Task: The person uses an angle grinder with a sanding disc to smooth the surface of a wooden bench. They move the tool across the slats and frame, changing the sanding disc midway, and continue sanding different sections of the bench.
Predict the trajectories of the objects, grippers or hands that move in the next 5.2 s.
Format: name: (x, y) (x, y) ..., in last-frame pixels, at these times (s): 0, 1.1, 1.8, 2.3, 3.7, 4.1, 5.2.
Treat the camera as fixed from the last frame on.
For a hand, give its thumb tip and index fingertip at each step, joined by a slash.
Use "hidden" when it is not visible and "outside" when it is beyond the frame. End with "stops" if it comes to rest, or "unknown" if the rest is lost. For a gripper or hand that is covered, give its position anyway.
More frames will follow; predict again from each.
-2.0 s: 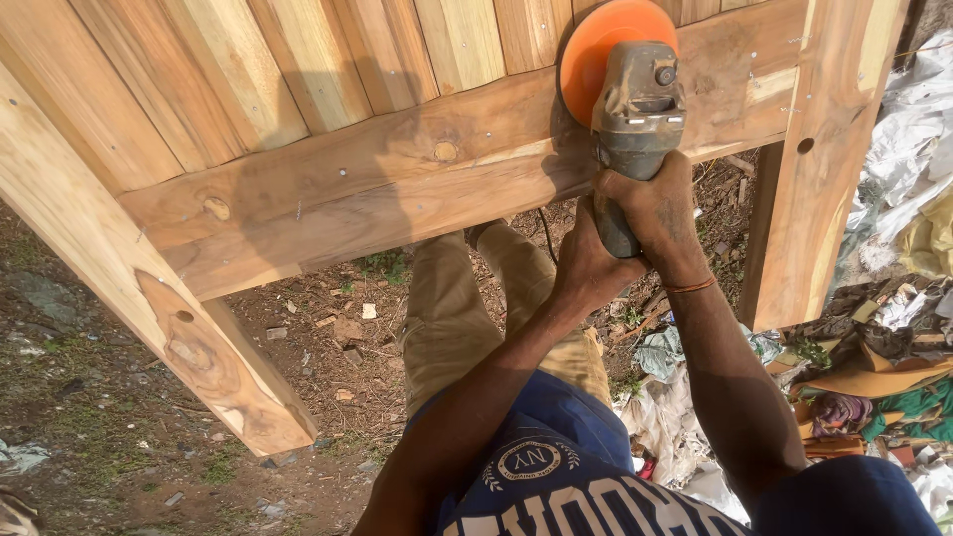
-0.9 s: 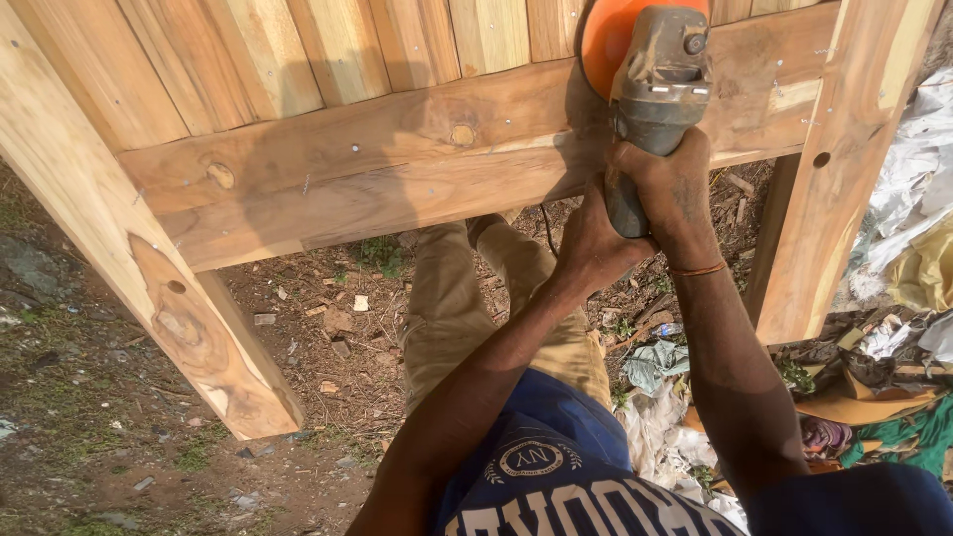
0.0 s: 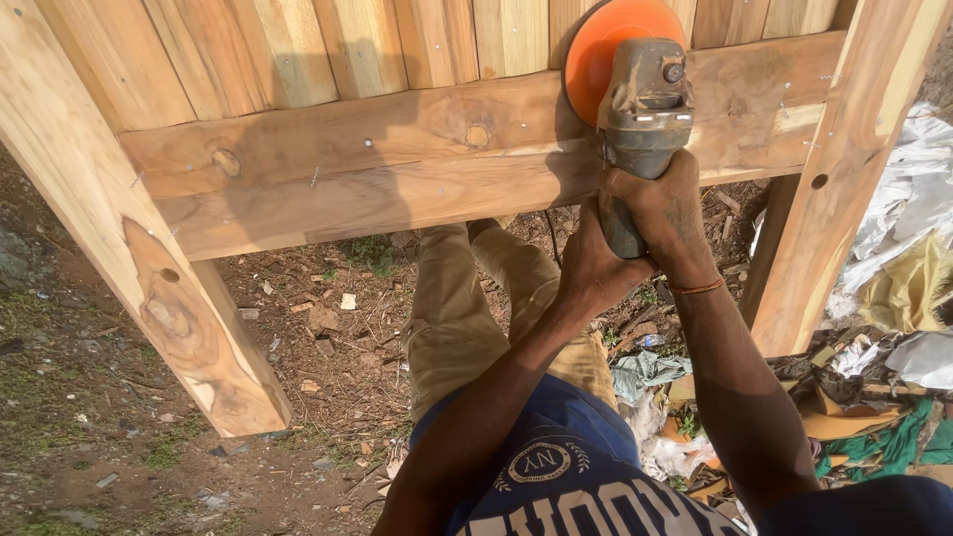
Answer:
angle grinder with orange sanding disc: (643, 125) (622, 219) (612, 246) (674, 232) (637, 149) (647, 187) (575, 240)
left hand: (662, 260)/(611, 196) (626, 328)/(589, 260) (630, 354)/(595, 293) (650, 346)/(622, 272) (628, 280)/(598, 208) (628, 311)/(597, 246) (615, 346)/(588, 288)
right hand: (610, 175)/(612, 164) (589, 252)/(594, 243) (586, 285)/(592, 280) (637, 261)/(637, 254) (605, 187)/(608, 178) (609, 225)/(609, 218) (559, 285)/(569, 264)

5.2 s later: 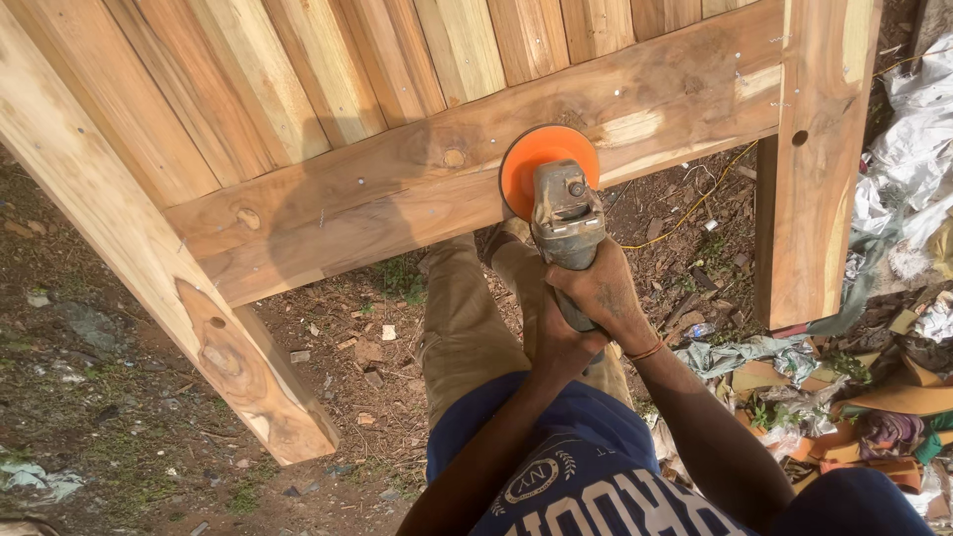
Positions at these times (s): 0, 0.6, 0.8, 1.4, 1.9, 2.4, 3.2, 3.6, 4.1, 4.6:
angle grinder with orange sanding disc: (567, 226) (649, 204) (528, 241) (602, 242) (553, 242) (606, 233) (557, 197) (650, 132) (545, 193) (662, 230)
left hand: (618, 328)/(587, 274) (651, 323)/(608, 261) (609, 341)/(565, 287) (654, 335)/(605, 284) (642, 331)/(612, 294) (664, 329)/(621, 277) (605, 304)/(577, 250) (649, 267)/(606, 203) (600, 309)/(572, 259) (658, 343)/(623, 277)
right hand: (554, 271)/(564, 250) (616, 238)/(618, 234) (533, 288)/(548, 247) (590, 284)/(597, 264) (559, 293)/(572, 252) (599, 277)/(607, 260) (547, 247)/(561, 212) (616, 178)/(618, 173) (539, 250)/(551, 213) (628, 258)/(629, 251)

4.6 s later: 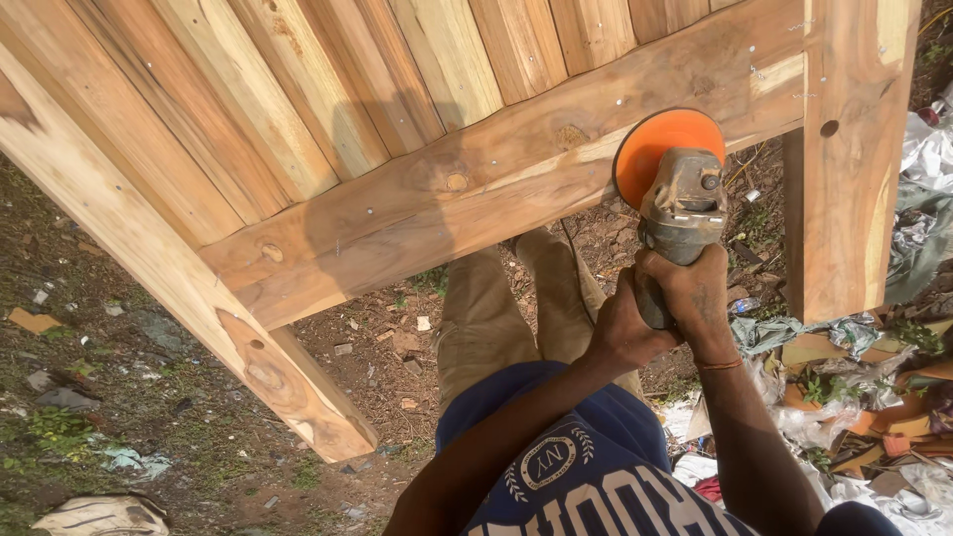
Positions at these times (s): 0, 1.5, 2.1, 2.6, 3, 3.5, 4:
angle grinder with orange sanding disc: (682, 217) (726, 213) (602, 215) (674, 235) (651, 205) (666, 192) (686, 186)
left hand: (685, 335)/(645, 268) (737, 325)/(735, 280) (631, 292)/(627, 270) (619, 271)/(615, 254) (625, 279)/(626, 266) (653, 330)/(643, 264) (644, 326)/(644, 262)
right hand: (644, 248)/(647, 240) (711, 254)/(734, 216) (620, 280)/(625, 238) (641, 279)/(645, 264) (616, 269)/(623, 251) (617, 245)/(618, 240) (638, 224)/(639, 221)

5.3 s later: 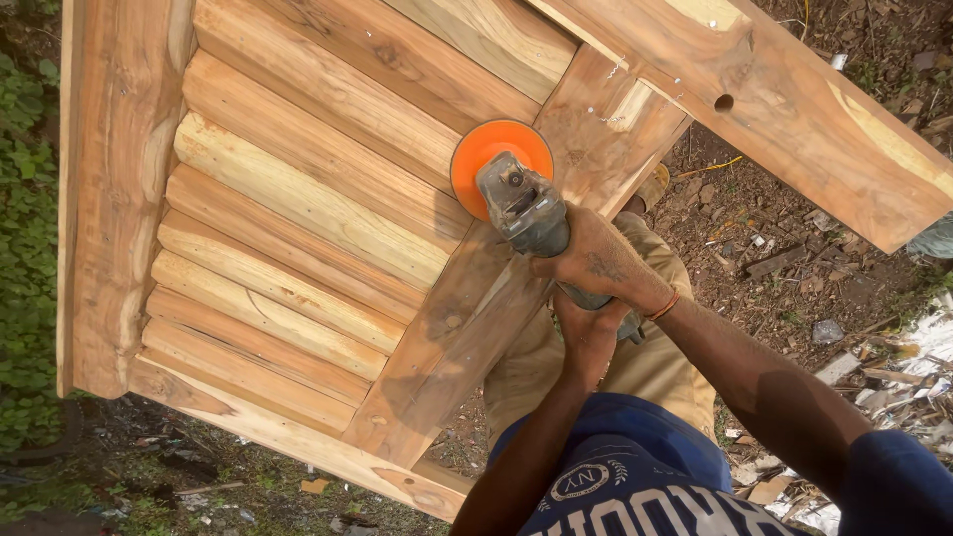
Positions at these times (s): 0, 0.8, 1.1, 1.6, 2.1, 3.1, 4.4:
angle grinder with orange sanding disc: (524, 211) (620, 221) (666, 257) (662, 272) (677, 211) (746, 63) (639, 112)
left hand: (637, 289)/(607, 259) (703, 323)/(679, 281) (719, 357)/(686, 297) (743, 361)/(704, 299) (797, 293)/(740, 248) (878, 173)/(812, 134) (793, 169)/(737, 150)
right hand: (536, 266)/(540, 228) (615, 273)/(628, 243) (639, 297)/(647, 272) (644, 317)/(653, 291) (683, 266)/(683, 229) (753, 137)/(751, 115) (667, 170)/(658, 142)

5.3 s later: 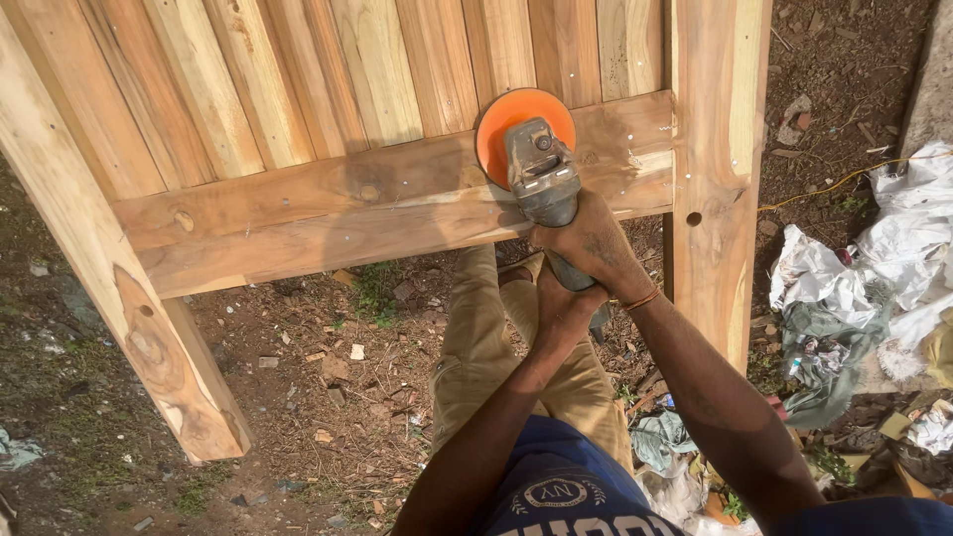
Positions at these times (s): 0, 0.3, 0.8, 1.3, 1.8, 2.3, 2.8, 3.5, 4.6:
angle grinder with orange sanding disc: (543, 180) (627, 167) (501, 202) (555, 201) (591, 249) (590, 217) (561, 169) (605, 247) (574, 236)
left hand: (614, 280)/(590, 243) (654, 290)/(628, 245) (580, 293)/(560, 258) (607, 306)/(585, 262) (618, 352)/(599, 301) (603, 324)/(581, 270) (599, 292)/(585, 264) (618, 348)/(599, 293) (598, 347)/(583, 296)
right hand: (537, 236)/(549, 215) (601, 219)/(605, 210) (500, 251)/(515, 221) (547, 247)/(559, 237) (566, 287)/(575, 280) (563, 254)/(571, 252) (541, 226)/(553, 226) (575, 276)/(582, 273) (553, 272)/(562, 269)

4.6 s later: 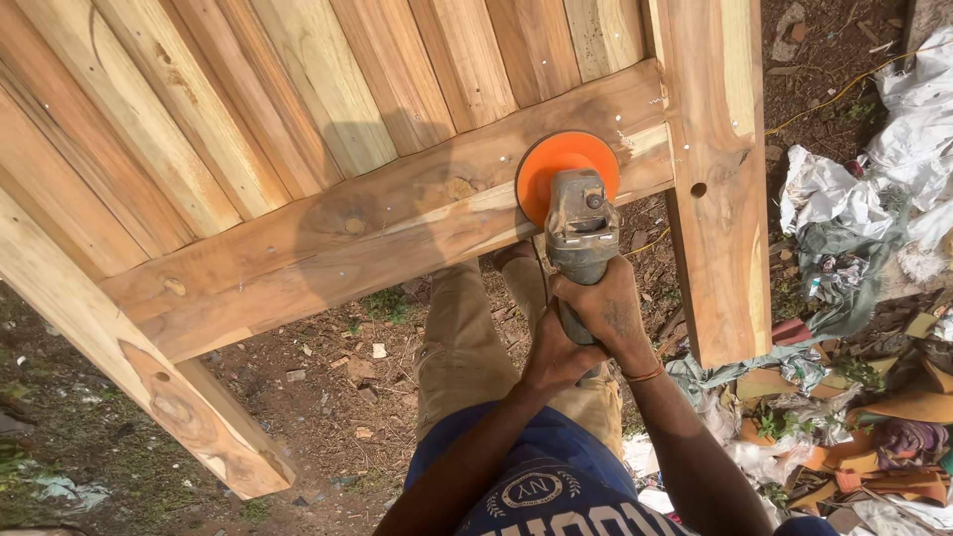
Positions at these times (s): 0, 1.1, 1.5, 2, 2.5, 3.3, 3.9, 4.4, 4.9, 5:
angle grinder with orange sanding disc: (581, 234) (537, 226) (628, 210) (662, 249) (639, 166) (688, 288) (695, 288) (698, 262) (705, 289) (753, 297)
left hand: (616, 348)/(597, 294) (597, 325)/(573, 280) (649, 335)/(630, 282) (659, 364)/(630, 298) (649, 294)/(629, 238) (670, 387)/(628, 334) (686, 401)/(643, 347) outside outside outside
right hand: (561, 277)/(572, 269) (529, 273)/(541, 244) (601, 263)/(606, 248) (629, 289)/(634, 281) (614, 208)/(617, 202) (712, 328)/(651, 292) (729, 326)/(677, 307) (747, 302)/(678, 280) (755, 316)/(689, 279) (806, 320)/(732, 276)

